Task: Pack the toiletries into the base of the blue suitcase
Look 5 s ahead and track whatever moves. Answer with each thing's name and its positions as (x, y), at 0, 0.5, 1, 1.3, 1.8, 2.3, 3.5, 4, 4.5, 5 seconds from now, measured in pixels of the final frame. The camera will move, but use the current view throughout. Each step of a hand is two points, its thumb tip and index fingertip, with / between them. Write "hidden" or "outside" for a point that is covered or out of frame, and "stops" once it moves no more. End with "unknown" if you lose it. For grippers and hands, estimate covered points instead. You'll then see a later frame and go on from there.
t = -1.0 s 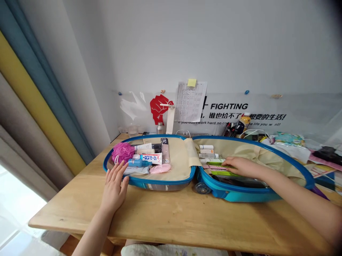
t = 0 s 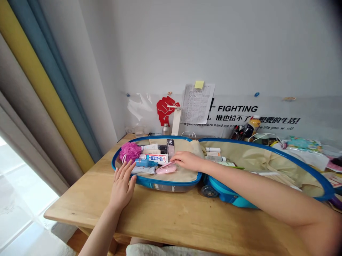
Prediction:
green toothbrush: (238, 168) (238, 168) (238, 168) (228, 167) (226, 157) (180, 163) (166, 167) stops
green toothbrush: (233, 177) (233, 177) (233, 177) (233, 177) (233, 177) (233, 177) (233, 177) (234, 177) (192, 156) (166, 169)
right hand: (176, 161)/(170, 163) (176, 167)/(168, 171) (219, 159)/(214, 158) (234, 169)/(231, 168) (231, 163)/(233, 162) (182, 160)/(175, 159) (213, 156)/(212, 157) (239, 180)/(236, 176) (196, 158)/(193, 156) (173, 168)/(169, 168)

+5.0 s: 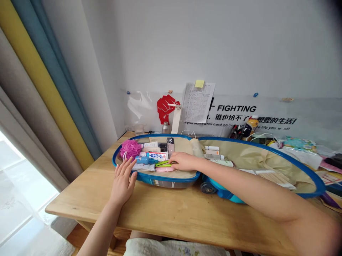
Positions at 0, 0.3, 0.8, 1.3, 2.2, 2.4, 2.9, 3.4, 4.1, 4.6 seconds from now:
long white box: (247, 171) (247, 171) (247, 171) (247, 171) (247, 171) (247, 171) (235, 172) (210, 133) (147, 139) (146, 140)
right hand: (173, 165)/(169, 166) (174, 159)/(171, 159) (173, 162)/(169, 162) (173, 165)/(167, 165) (193, 141)/(188, 141) (227, 164)/(218, 159) (252, 178)/(234, 172) (221, 140)/(214, 131) (156, 141)/(152, 134) (152, 145)/(150, 138)

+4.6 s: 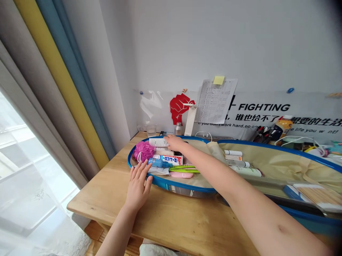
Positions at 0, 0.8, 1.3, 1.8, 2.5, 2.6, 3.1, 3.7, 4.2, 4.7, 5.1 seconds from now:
black bottle: (298, 206) (298, 206) (294, 206) (284, 164) (162, 167) (162, 166) (167, 173) stops
small clear bottle: (239, 164) (239, 164) (239, 164) (239, 164) (239, 164) (239, 164) (239, 164) (237, 162) (215, 135) (168, 147) (166, 149)
left hand: (149, 175)/(152, 164) (149, 176)/(151, 164) (149, 176)/(151, 163) (149, 175)/(147, 161) (157, 171)/(157, 155) (159, 167)/(161, 154) (159, 171)/(162, 163) (156, 169)/(159, 163) stops
right hand: (165, 147)/(163, 140) (265, 177)/(253, 170) (294, 211)/(272, 202) (281, 168)/(263, 157) (160, 175)/(161, 162) (159, 175)/(161, 163) (231, 155)/(229, 154) (242, 166)/(238, 161) (221, 133)/(217, 131) (170, 146)/(172, 144) (173, 150)/(166, 150)

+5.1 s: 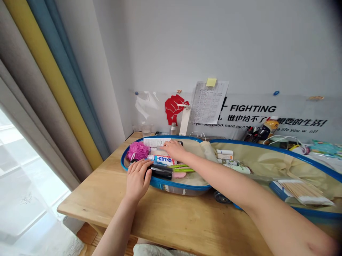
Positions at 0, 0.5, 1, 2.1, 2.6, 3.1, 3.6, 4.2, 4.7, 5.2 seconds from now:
small white bottle: (225, 151) (225, 151) (225, 152) (189, 150) (179, 157) stops
small patterned tube: (229, 161) (229, 161) (229, 161) (229, 161) (229, 161) (229, 161) (229, 161) (232, 162) (237, 159) (185, 149)
right hand: (167, 150)/(160, 149) (169, 146)/(164, 145) (229, 151)/(228, 151) (192, 147)/(188, 148) (180, 155)/(175, 154) (178, 162)/(172, 151) (226, 151)/(226, 152) (226, 164)/(230, 160) (236, 162)/(235, 158) (189, 153)/(184, 144)

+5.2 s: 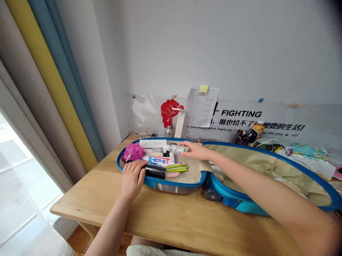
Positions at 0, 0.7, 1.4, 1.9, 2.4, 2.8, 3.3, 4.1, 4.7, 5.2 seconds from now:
small patterned tube: (177, 149) (153, 153) (154, 152) (154, 154) (154, 154) (154, 154) hidden hidden hidden hidden
white and green tube: (216, 168) (216, 168) (216, 168) (216, 168) (222, 168) (215, 144) (154, 157) stops
small white and orange box: (216, 160) (216, 160) (216, 160) (216, 160) (216, 160) (216, 160) (216, 160) (216, 160) (215, 163) (196, 144)
right hand: (181, 154)/(177, 146) (157, 159)/(154, 150) (161, 164)/(156, 150) (206, 153)/(208, 154) (232, 172)/(225, 167) (222, 150)/(217, 149) (160, 162)/(157, 153) (184, 141)/(180, 140) (213, 162)/(215, 161) (199, 147)/(198, 140)

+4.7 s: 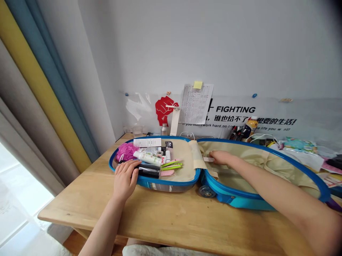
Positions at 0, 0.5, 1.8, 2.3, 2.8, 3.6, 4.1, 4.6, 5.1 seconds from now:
small white and orange box: (209, 159) (190, 141) (172, 154) stops
small hair clip: (229, 166) (229, 166) hidden (226, 151) (175, 145) (171, 138) (170, 139) (168, 144) (166, 144)
right hand: (208, 159)/(210, 158) (193, 144)/(193, 137) unknown

